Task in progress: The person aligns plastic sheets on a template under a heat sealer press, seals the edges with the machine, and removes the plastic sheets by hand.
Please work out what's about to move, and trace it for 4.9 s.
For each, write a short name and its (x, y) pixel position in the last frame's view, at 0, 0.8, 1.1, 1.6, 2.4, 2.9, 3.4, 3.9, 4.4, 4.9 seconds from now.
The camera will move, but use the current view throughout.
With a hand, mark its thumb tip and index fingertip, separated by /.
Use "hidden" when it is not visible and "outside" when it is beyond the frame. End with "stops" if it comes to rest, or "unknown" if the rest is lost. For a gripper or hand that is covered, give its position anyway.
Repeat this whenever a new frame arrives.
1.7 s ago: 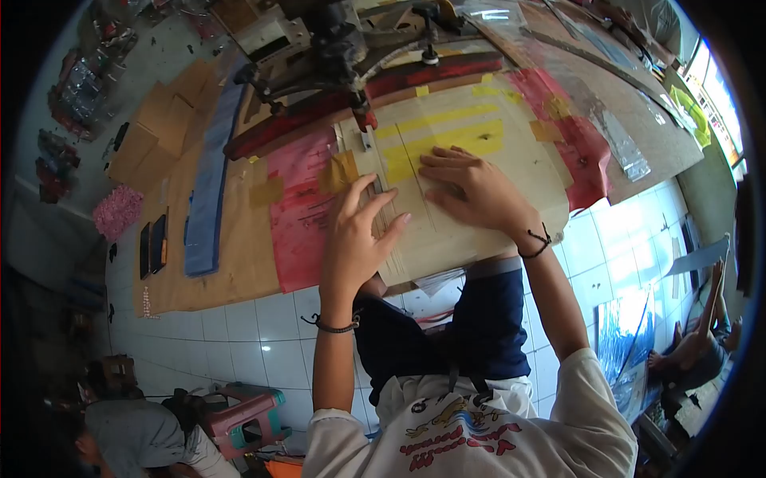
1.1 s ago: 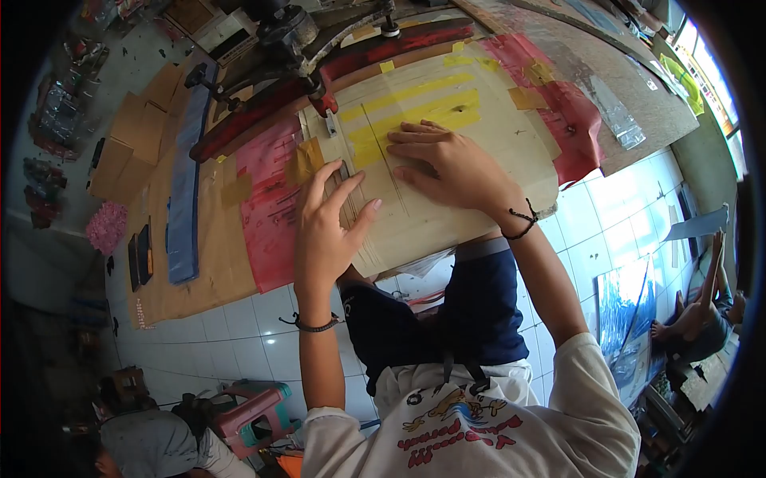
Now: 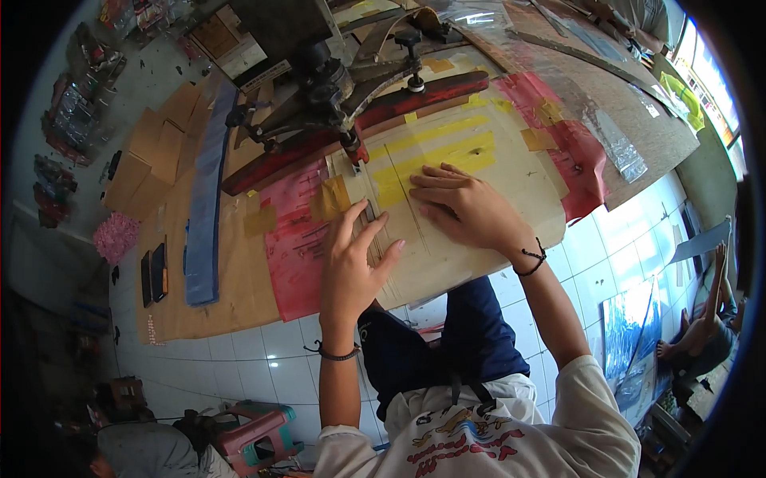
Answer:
clear plastic sheet: (405, 229) (406, 230) (406, 230) (406, 228) (408, 226) (402, 209) (400, 212) (408, 203) (400, 195) (402, 204)
left hand: (397, 244)/(383, 217) (424, 280)/(419, 249) (424, 280)/(417, 249) (425, 279)/(416, 248) (412, 246)/(402, 220) (404, 213)/(382, 181) (395, 209)/(379, 181) (414, 224)/(395, 197) (397, 207)/(364, 174) (377, 199)/(377, 202)
right hand: (427, 209)/(418, 192) (430, 214)/(425, 204) (430, 214)/(425, 204) (431, 213)/(426, 203) (432, 212)/(426, 202) (416, 191)/(406, 166) (412, 192)/(413, 159) (429, 180)/(426, 151) (419, 168)/(423, 161) (423, 163)/(418, 174)

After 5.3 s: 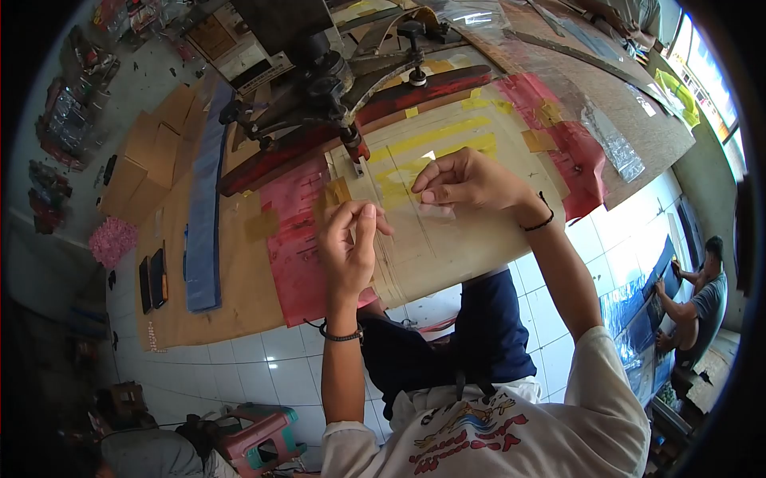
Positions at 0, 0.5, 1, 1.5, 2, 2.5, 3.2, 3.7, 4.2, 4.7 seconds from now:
clear plastic sheet: (407, 215) (406, 213) (404, 214) (405, 214) (425, 204) (418, 222) (415, 214) (412, 214) (412, 206) (412, 203)
left hand: (368, 206)/(377, 215) (386, 210)/(373, 181) (377, 209)/(371, 190) (373, 202)/(363, 188) (454, 257)/(423, 204) (422, 218)/(399, 182) (412, 212)/(397, 178) (416, 219)/(395, 186) stops
right hand: (426, 198)/(412, 193) (424, 188)/(410, 177) (428, 180)/(414, 175) (426, 190)/(407, 159) (436, 154)/(433, 128) (439, 232)/(431, 202) (426, 210)/(419, 182) stops

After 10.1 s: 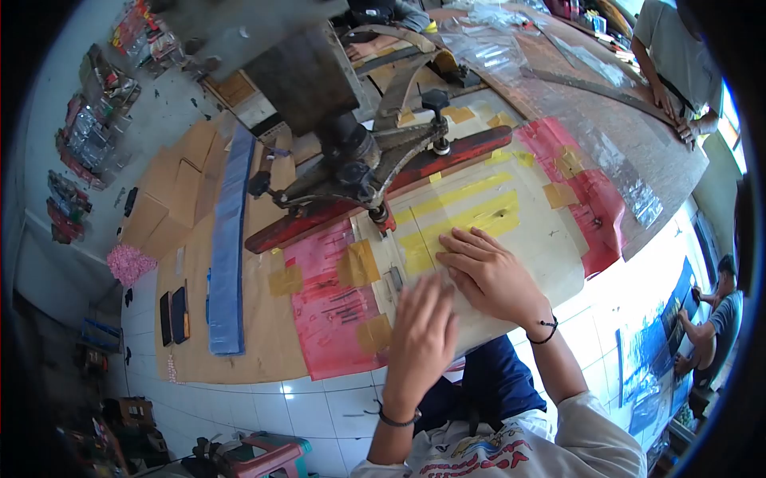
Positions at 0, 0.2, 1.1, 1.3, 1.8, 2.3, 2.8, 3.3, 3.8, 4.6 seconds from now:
clear plastic sheet: (436, 275) (435, 288) stops
left hand: (454, 317)/(448, 287) (469, 350)/(459, 317) (467, 345)/(459, 316) stops
right hand: (456, 275)/(444, 254) (456, 286)/(447, 270) (456, 303)/(452, 286) stops

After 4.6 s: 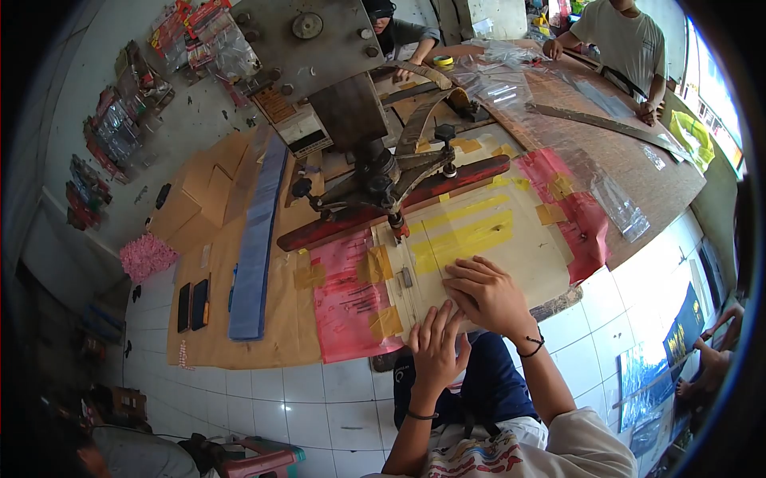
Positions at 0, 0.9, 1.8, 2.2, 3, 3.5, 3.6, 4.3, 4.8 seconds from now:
left hand: (463, 335)/(458, 309) (452, 339)/(442, 312) (453, 337)/(447, 316) (454, 338)/(448, 317) (454, 337)/(447, 317) (456, 336)/(448, 313) (457, 337)/(449, 312) (457, 340)/(449, 314) (437, 323)/(429, 302)
right hand: (456, 295)/(452, 284) (490, 291)/(490, 285) (494, 288)/(494, 292) (494, 289)/(494, 293) (494, 289)/(495, 293) (494, 289)/(495, 293) (494, 289)/(494, 293) (468, 293)/(466, 275) (426, 270)/(421, 242)

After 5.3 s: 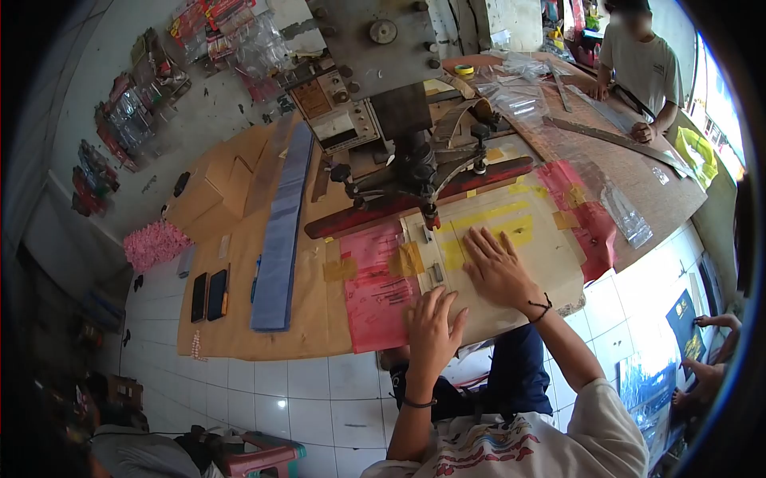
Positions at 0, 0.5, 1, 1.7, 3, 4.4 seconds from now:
clear plastic sheet: (467, 281) (471, 282) (468, 272) (491, 265) (431, 376) (554, 343)
left hand: (465, 311)/(454, 293) (470, 307)/(458, 285) (474, 306)/(461, 288) (455, 257)/(475, 254) (344, 373)/(339, 333) (284, 273)/(277, 255)
right hand: (469, 266)/(470, 238) (490, 292)/(489, 268) (471, 258)/(472, 247) (513, 240)/(500, 229) (472, 386)/(464, 384) (656, 304)/(654, 302)

